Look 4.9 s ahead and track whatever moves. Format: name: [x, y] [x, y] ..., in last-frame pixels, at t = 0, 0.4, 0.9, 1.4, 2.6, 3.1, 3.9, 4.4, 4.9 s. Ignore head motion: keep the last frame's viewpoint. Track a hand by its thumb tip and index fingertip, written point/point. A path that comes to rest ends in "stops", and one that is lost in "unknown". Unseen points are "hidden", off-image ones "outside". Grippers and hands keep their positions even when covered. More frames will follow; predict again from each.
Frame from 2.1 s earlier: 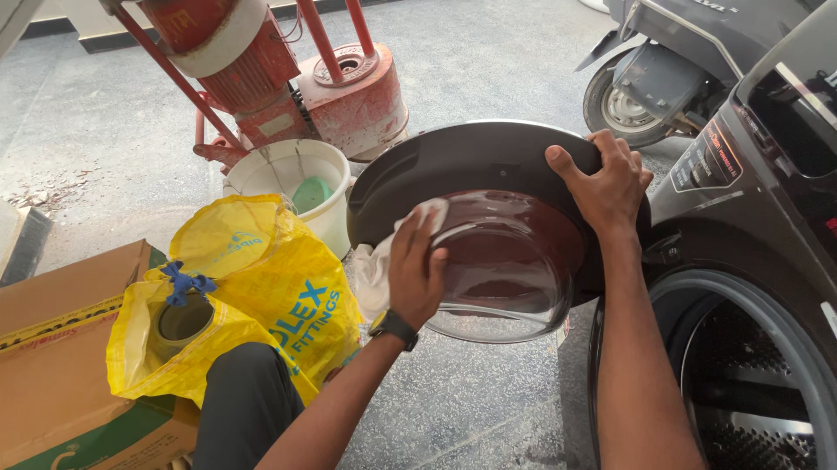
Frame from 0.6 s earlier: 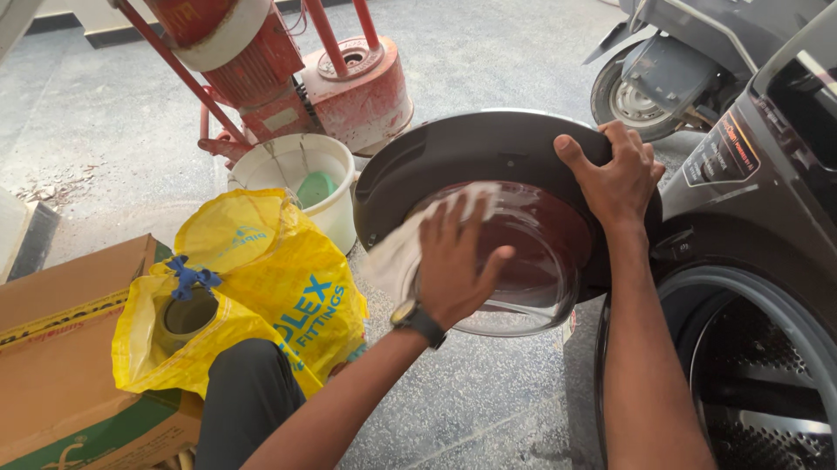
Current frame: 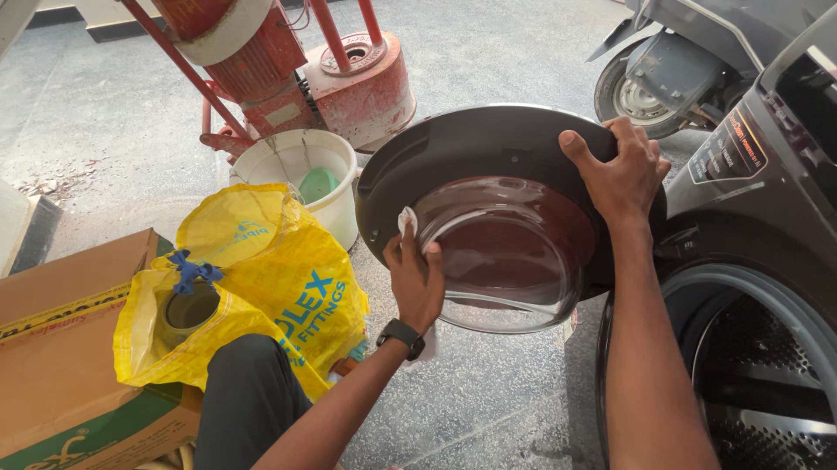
white cleaning cloth: [412, 268] [413, 237] [412, 227] [404, 243] [390, 246] [423, 314] [438, 228] [486, 235] [488, 244]
left hand: [435, 247]/[408, 220] [512, 248]/[499, 197] [440, 252]/[409, 220] [488, 240]/[481, 199] [454, 234]/[434, 195] [414, 246]/[405, 232] [558, 229]/[575, 209] [542, 203]/[564, 119] [552, 187]/[551, 95]
right hand: [560, 138]/[602, 135] [560, 139]/[603, 136] [560, 139]/[601, 135] [561, 140]/[602, 136] [559, 135]/[601, 135] [559, 136]/[601, 133] [562, 138]/[602, 141] [566, 139]/[604, 135] [580, 223]/[587, 216]

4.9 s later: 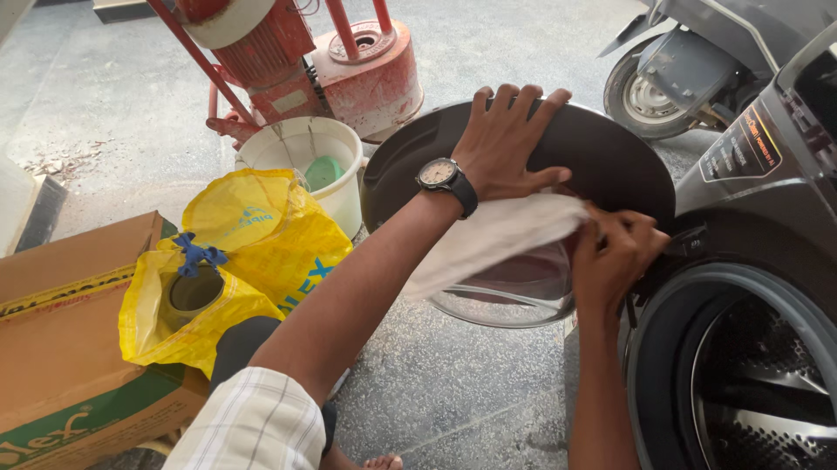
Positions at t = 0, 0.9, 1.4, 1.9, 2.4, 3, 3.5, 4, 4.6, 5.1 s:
white cleaning cloth: [494, 238] [527, 305] [527, 307] [523, 308] [521, 320] [512, 296] [505, 325] [479, 288] [520, 318] [522, 338]
left hand: [561, 181]/[564, 87] [563, 159]/[565, 91] [570, 161]/[565, 95] [572, 164]/[564, 98] [557, 189]/[575, 99] [545, 157]/[522, 94] [533, 138]/[520, 91] [534, 162]/[520, 93] [527, 185]/[518, 92] [529, 186]/[525, 93]
right hand: [588, 219]/[595, 212] [588, 253]/[599, 227] [560, 248]/[593, 225] [541, 243]/[578, 209] [600, 272]/[609, 257] [499, 218]/[540, 182] [399, 264]/[411, 227] [495, 221]/[547, 192] [606, 285]/[596, 268] [582, 311]/[560, 303]

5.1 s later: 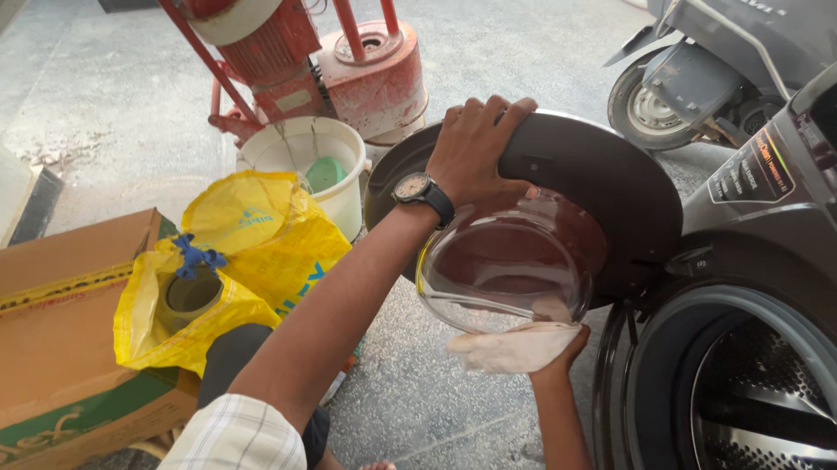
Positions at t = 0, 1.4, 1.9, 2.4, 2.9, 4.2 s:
white cleaning cloth: [521, 347] [439, 332] [457, 320] [468, 335] [459, 304] [498, 326]
left hand: [534, 197]/[534, 103] [545, 158]/[528, 102] [545, 159]/[525, 99] [544, 159]/[527, 101] [546, 162]/[528, 99] [531, 192]/[529, 101]
right hand: [582, 322]/[560, 313] [420, 245]/[425, 226] [455, 224]/[459, 192] [408, 278]/[408, 255] [503, 223]/[515, 196] [502, 226]/[556, 198]

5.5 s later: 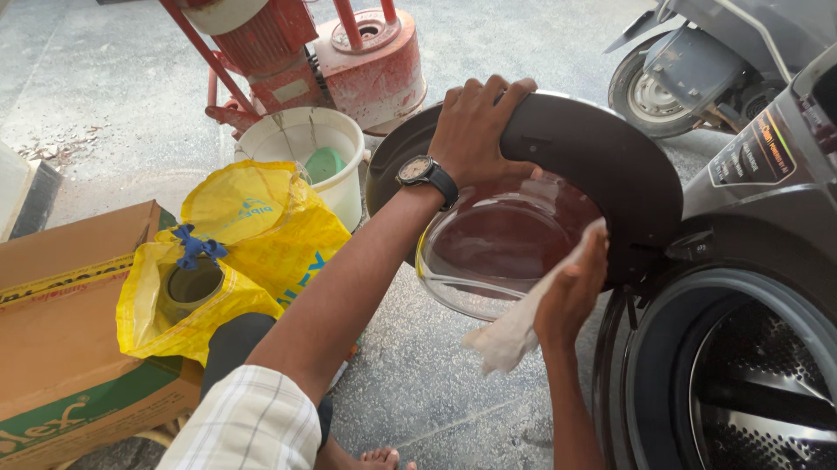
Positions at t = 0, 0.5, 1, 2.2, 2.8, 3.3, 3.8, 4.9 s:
white cleaning cloth: [523, 317] [512, 324] [509, 324] [395, 376] [592, 320] [533, 341] [535, 341] [530, 333]
left hand: [537, 176]/[532, 84] [540, 178]/[531, 85] [540, 177]/[529, 84] [549, 146]/[522, 84] stops
right hand: [573, 273]/[597, 235] [548, 259]/[599, 236] [544, 258]/[598, 238] [369, 335]/[393, 321] [602, 250]/[611, 229] [588, 253]/[618, 236] [578, 261]/[601, 229] [572, 259]/[602, 225]

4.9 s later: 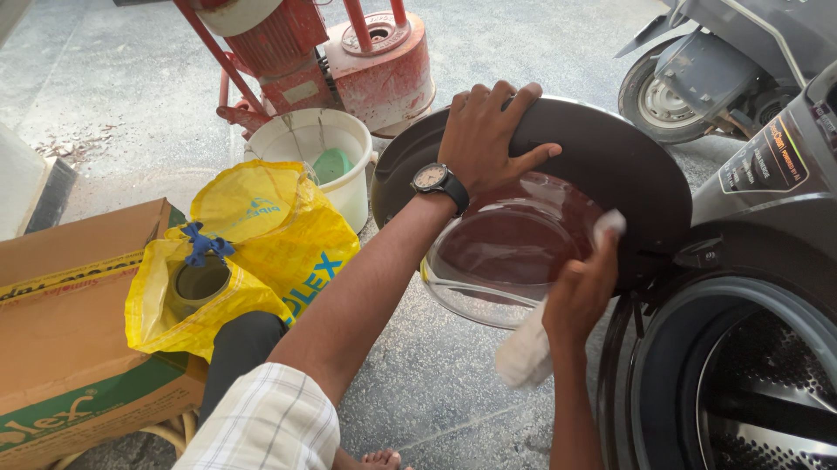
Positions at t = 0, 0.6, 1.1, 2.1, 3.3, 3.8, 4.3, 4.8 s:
white cleaning cloth: [534, 339] [538, 346] [533, 336] [534, 324] [522, 321] [514, 325] [493, 306] [503, 327]
right hand: [578, 266]/[608, 232] [610, 281]/[614, 245] [626, 281]/[606, 263] [551, 251]/[596, 214] [576, 260]/[607, 245] [537, 229]/[595, 212] [455, 214]/[503, 179] [404, 259]/[412, 233]

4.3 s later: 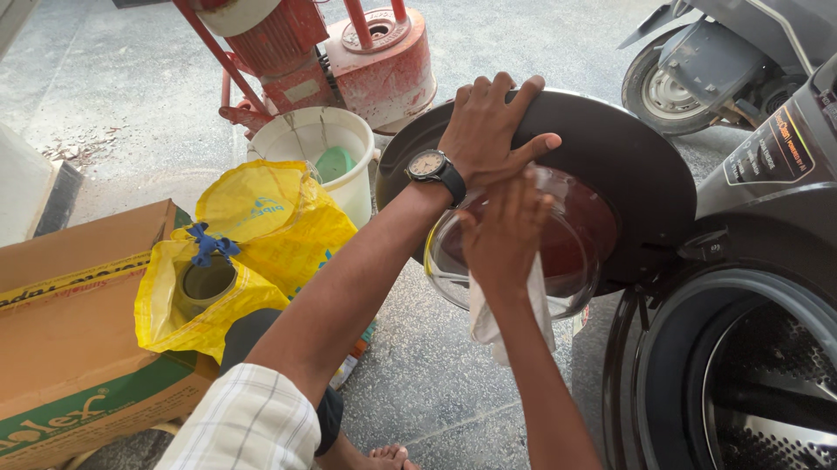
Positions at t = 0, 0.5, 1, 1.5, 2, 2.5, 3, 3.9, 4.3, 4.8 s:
white cleaning cloth: [497, 300] [507, 321] [470, 298] [464, 319] [469, 308] [513, 302] [525, 325] [523, 345] [549, 326] [517, 313]
left hand: [559, 146]/[537, 81] [549, 153]/[536, 82] [548, 155]/[536, 83] [548, 153]/[536, 84] [550, 155]/[537, 83] [554, 153]/[537, 84] [556, 170]/[536, 83] stops
right hand: [458, 209]/[507, 174] [408, 254]/[416, 228] [489, 208]/[495, 179] [420, 244]/[417, 226] [460, 224]/[482, 187] [553, 229]/[595, 201] [592, 289]/[614, 258] [606, 303]/[573, 291] [586, 269]/[614, 240] [504, 223]/[546, 180]

